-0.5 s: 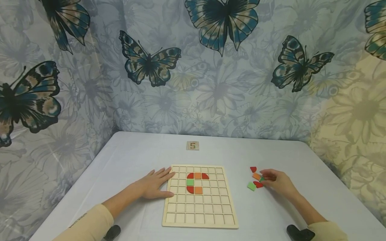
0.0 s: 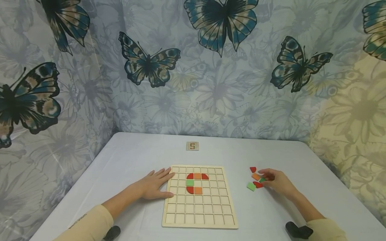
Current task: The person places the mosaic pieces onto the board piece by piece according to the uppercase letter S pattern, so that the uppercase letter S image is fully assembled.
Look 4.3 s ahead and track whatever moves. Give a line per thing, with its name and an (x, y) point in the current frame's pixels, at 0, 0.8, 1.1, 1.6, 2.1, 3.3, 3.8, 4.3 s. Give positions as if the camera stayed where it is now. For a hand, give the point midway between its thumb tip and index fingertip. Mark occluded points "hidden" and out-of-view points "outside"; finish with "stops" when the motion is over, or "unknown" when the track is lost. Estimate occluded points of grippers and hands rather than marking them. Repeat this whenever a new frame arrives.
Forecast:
dark green quarter-circle tile: (262, 179) (262, 174) (255, 174) (247, 175) (238, 175) (218, 184) (212, 188) (207, 190)
right hand: (266, 180) (266, 175) (261, 173) (252, 174) (243, 176) (223, 184) (216, 188) (212, 190)

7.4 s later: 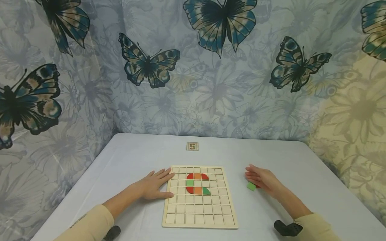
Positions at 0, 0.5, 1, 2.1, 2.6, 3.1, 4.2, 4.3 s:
light green square tile: (251, 186) (251, 186) (251, 186) (251, 186) (251, 187) (249, 185) (231, 184) (229, 185)
right hand: (254, 168) (257, 168) (253, 176) (254, 187) (254, 187) (254, 185) (237, 184) (235, 185)

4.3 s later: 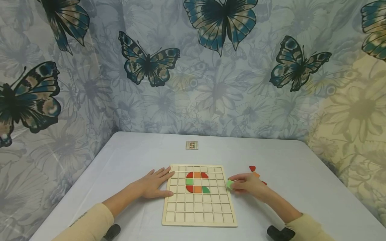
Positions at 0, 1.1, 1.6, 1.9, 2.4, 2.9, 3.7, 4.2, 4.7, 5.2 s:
light green square tile: (229, 184) (214, 195) (209, 197) stops
right hand: (235, 184) (218, 193) (214, 195) (214, 195) (213, 194) (212, 195) (221, 186) (238, 176) (252, 171) (262, 170)

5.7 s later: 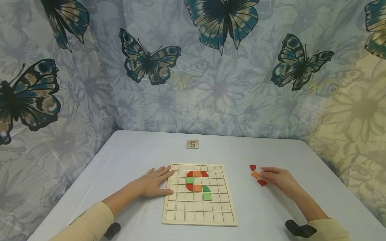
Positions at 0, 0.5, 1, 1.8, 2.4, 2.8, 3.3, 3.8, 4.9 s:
red quarter-circle tile: (262, 183) (262, 183) (261, 182) (262, 181) (249, 184) (241, 188) (233, 190) (228, 192) (214, 202)
right hand: (267, 171) (268, 177) (266, 181) (264, 183) (255, 184) (247, 187) (239, 188) (233, 190) (219, 201)

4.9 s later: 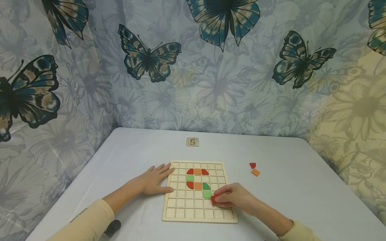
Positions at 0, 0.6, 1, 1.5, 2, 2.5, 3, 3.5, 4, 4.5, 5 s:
right hand: (219, 199) (216, 200) (216, 202) (215, 202) (215, 201) (214, 200) (225, 181) (244, 166) (257, 161) (265, 160) (269, 165)

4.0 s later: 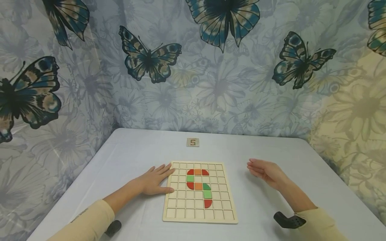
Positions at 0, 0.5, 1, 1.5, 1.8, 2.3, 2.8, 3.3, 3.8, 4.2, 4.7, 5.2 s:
orange square tile: (256, 173) (256, 173) (256, 173) (256, 173) (256, 173) (256, 173) (256, 173) (255, 173) (257, 172) (256, 171) (248, 173) (238, 177)
right hand: (258, 161) (265, 161) (269, 166) (266, 168) (263, 171) (261, 172) (258, 172) (259, 173) (260, 174) (259, 171) (251, 171) (240, 174)

